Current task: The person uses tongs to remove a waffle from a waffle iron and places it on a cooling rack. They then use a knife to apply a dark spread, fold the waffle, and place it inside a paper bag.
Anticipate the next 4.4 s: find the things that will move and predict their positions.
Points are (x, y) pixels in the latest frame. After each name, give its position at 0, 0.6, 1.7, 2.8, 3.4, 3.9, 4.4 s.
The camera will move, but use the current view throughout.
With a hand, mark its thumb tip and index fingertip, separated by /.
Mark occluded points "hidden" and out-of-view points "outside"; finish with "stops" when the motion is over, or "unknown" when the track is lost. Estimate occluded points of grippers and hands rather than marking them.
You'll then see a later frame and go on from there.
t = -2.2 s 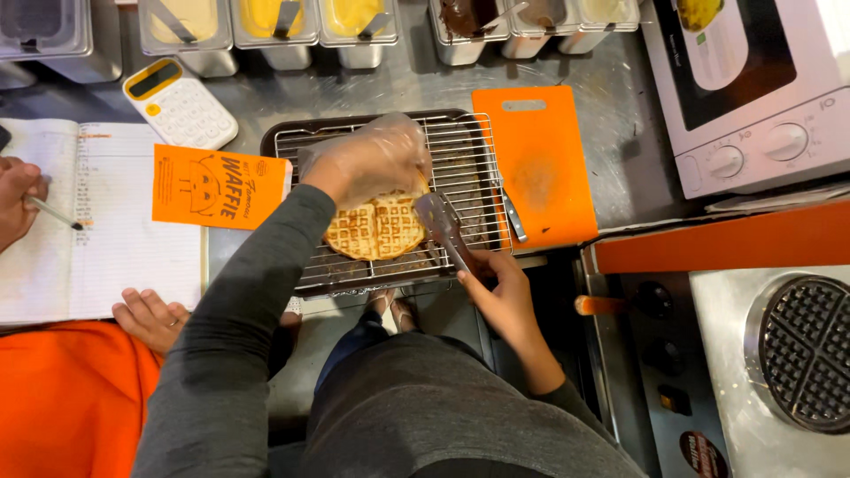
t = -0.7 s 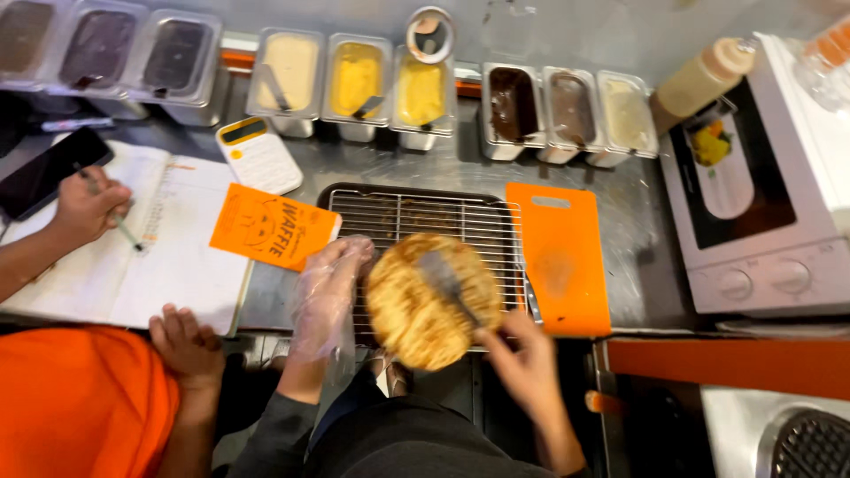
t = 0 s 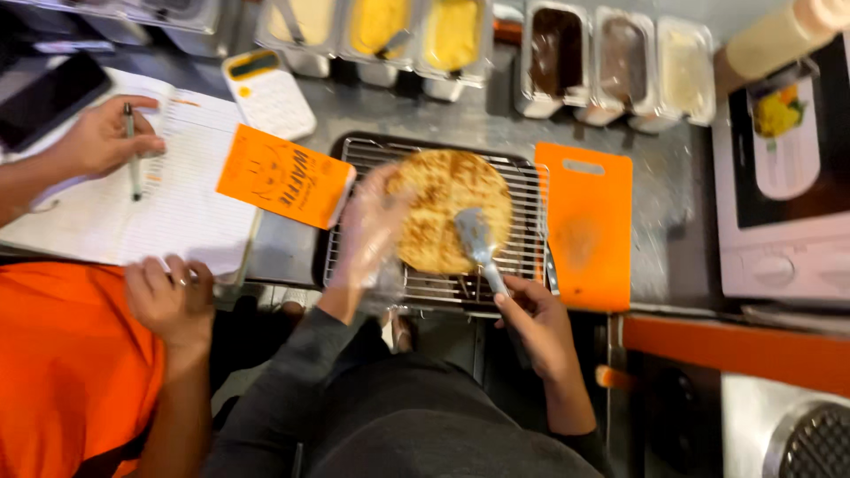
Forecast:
round golden waffle: (449, 211) (411, 209) (435, 213) stops
metal tongs: (493, 276) (584, 233) (585, 224) stops
chocolate spreading knife: (568, 93) (568, 93) (570, 80) (645, 61) (502, 230) (500, 251) (469, 259)
left hand: (417, 190)/(410, 169) (482, 244)/(475, 194) (414, 221)/(413, 185) (403, 213)/(398, 175) (428, 198)/(429, 160) (432, 190)/(433, 158) (430, 191)/(437, 160)
right hand: (499, 300)/(499, 282) (576, 244)/(610, 228) (589, 84)/(595, 81) (673, 73)/(658, 78) (530, 255)/(523, 241) (524, 278)/(519, 257) (490, 285)/(484, 265)

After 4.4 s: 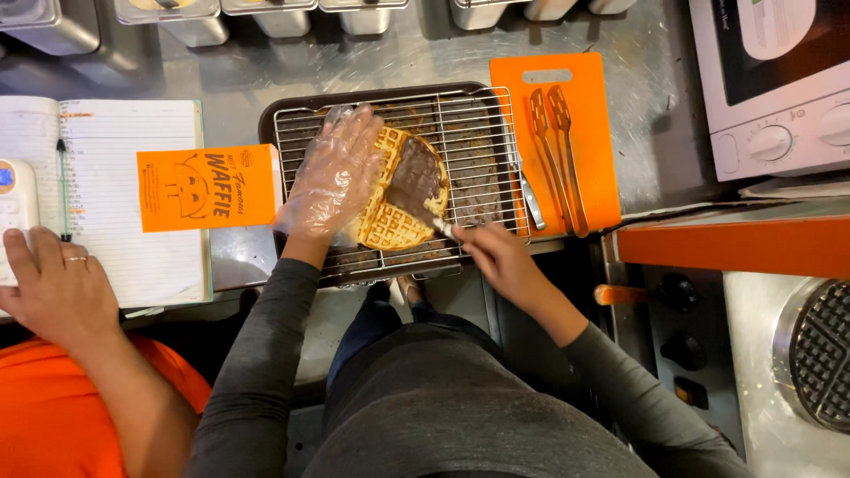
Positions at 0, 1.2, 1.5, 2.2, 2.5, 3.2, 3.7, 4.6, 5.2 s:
chocolate spreading knife: (438, 224) (458, 170) (452, 173) (434, 244) (479, 248) (473, 241) (493, 225) (438, 226) (415, 253)
right hand: (468, 247)/(457, 228) (488, 193)/(474, 172) (477, 195)/(470, 181) (462, 263)/(449, 244) (514, 273)/(495, 249) (502, 252)/(494, 259) (516, 238)/(511, 256) (466, 252)/(464, 240) (444, 272)/(436, 256)

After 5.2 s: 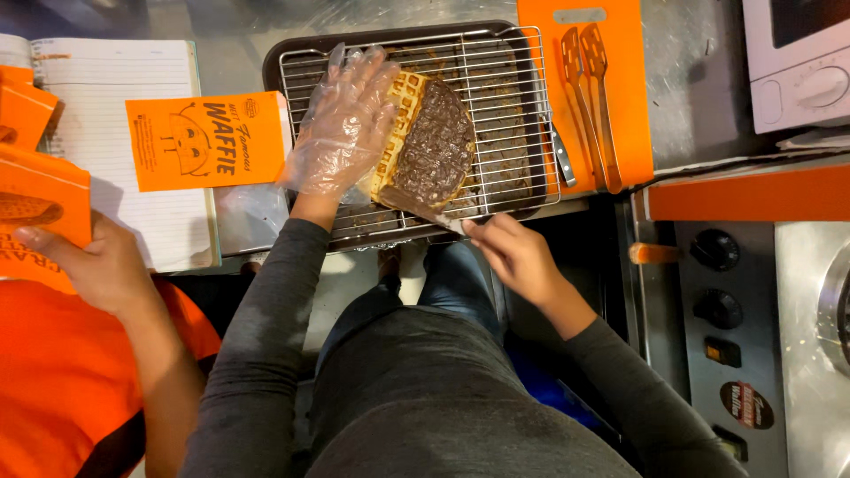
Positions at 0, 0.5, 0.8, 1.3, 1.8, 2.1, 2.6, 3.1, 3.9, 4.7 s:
chocolate spreading knife: (445, 220) (501, 220) (516, 213) (480, 231) (491, 241) (500, 231) (469, 226) (489, 203) (518, 167) (521, 171)
left hand: (391, 109)/(393, 65) (392, 104)/(393, 60) (392, 105)/(393, 60) (393, 103)/(395, 57) (393, 104)/(395, 60) (395, 103)/(395, 60) (396, 103)/(397, 58) (392, 100)/(391, 55) (391, 105)/(389, 58) (387, 105)/(369, 50)
right hand: (473, 240)/(466, 224) (528, 248)/(520, 226) (535, 243)/(533, 224) (498, 260)/(497, 244) (514, 275)/(512, 255) (515, 263)/(515, 241) (500, 252)/(491, 224) (505, 237)/(503, 212) (538, 198)/(539, 175) (543, 200)/(547, 186)

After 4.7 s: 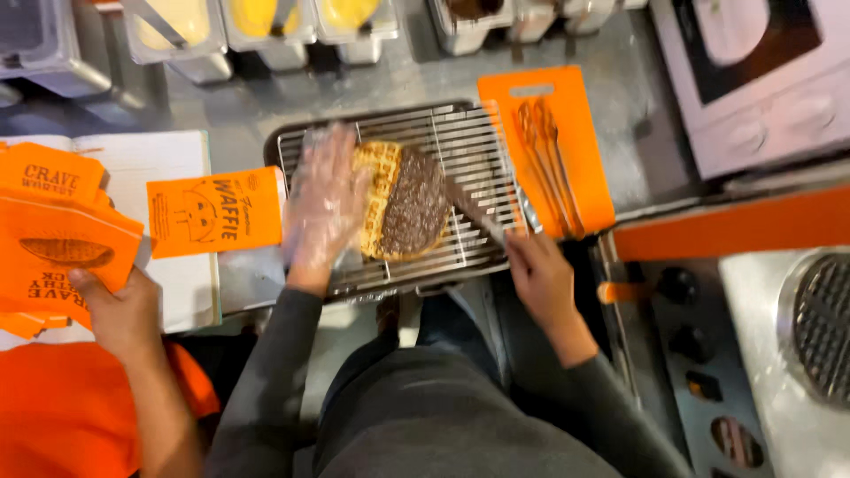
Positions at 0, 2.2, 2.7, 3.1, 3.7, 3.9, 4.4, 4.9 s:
left hand: (367, 176)/(350, 134) (271, 231)/(331, 193) (435, 249)/(481, 247) (482, 296)/(500, 290) (470, 287)/(450, 278) (472, 332)/(475, 314) (456, 299)/(454, 285) (449, 304)/(448, 285)
right hand: (509, 247)/(510, 235) (464, 5)/(475, 10) (542, 218)/(537, 227) (535, 281)/(534, 284) (465, 291)/(464, 277) (473, 276)/(474, 273) (479, 270)/(490, 260) (468, 291)/(462, 267)

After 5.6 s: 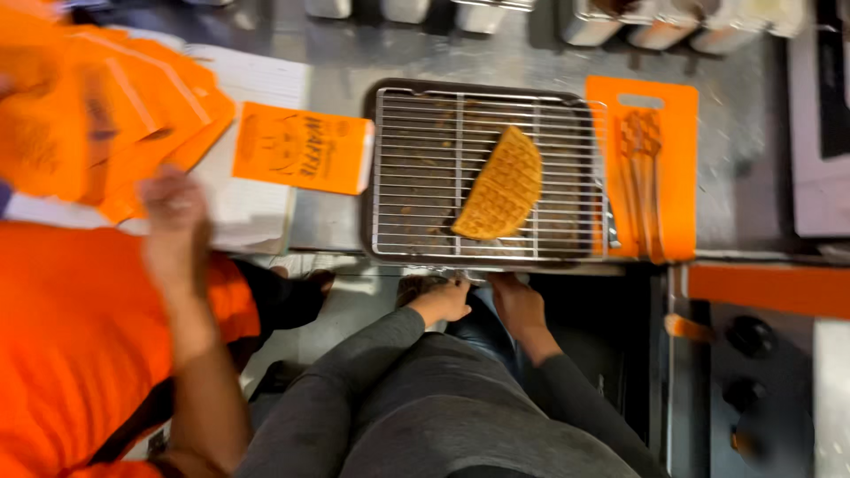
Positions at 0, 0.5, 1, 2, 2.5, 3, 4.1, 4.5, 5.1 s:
round golden waffle: (502, 187) (502, 187) (502, 187) (502, 187) (502, 187) (502, 187) (489, 153) (535, 172) (519, 201)
metal tongs: (644, 183) (641, 187) (695, 185) (506, 324) (527, 343) (618, 284) (502, 228) (516, 250) (524, 261)
orange paper waffle bag: (303, 149) (303, 149) (310, 164) (393, 258) (482, 231) (241, 196) (374, 187) (375, 150) (406, 133)
left hand: (471, 307)/(466, 272) (380, 251)/(388, 245) (330, 134)/(332, 120) (450, 252)/(473, 242) (413, 456)/(272, 230) (217, 213)/(206, 115) (358, 215)/(277, 162) (400, 172)/(372, 126) (390, 182)/(400, 137)
right hand: (495, 287)/(488, 275) (632, 229)/(660, 210) (667, 218)/(704, 192) (516, 322)/(510, 284) (549, 321)/(522, 283) (661, 310)/(644, 302) (534, 262)/(518, 262) (535, 294)/(539, 262) (546, 287)/(541, 261)

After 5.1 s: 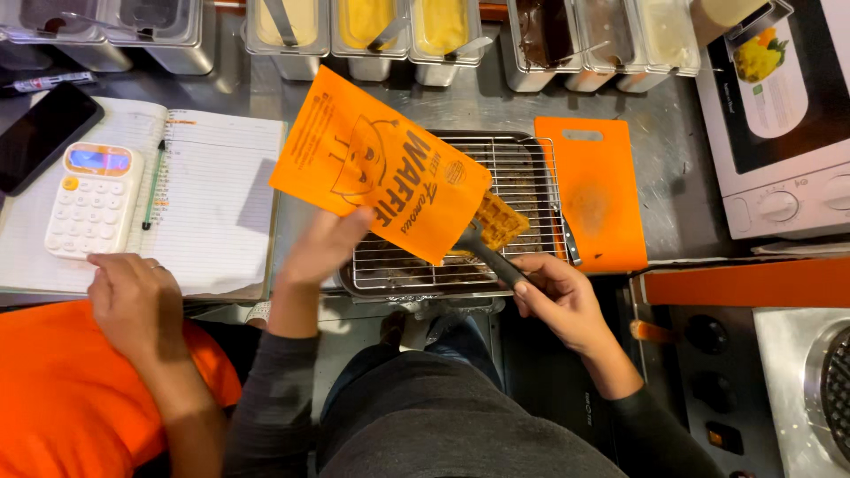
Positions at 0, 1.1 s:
metal tongs: (497, 263) (514, 229)
orange paper waffle bag: (380, 166) (426, 231)
left hand: (370, 207)/(374, 170) (443, 211)/(451, 198)
right hand: (519, 288)/(511, 267) (553, 244)/(542, 216)

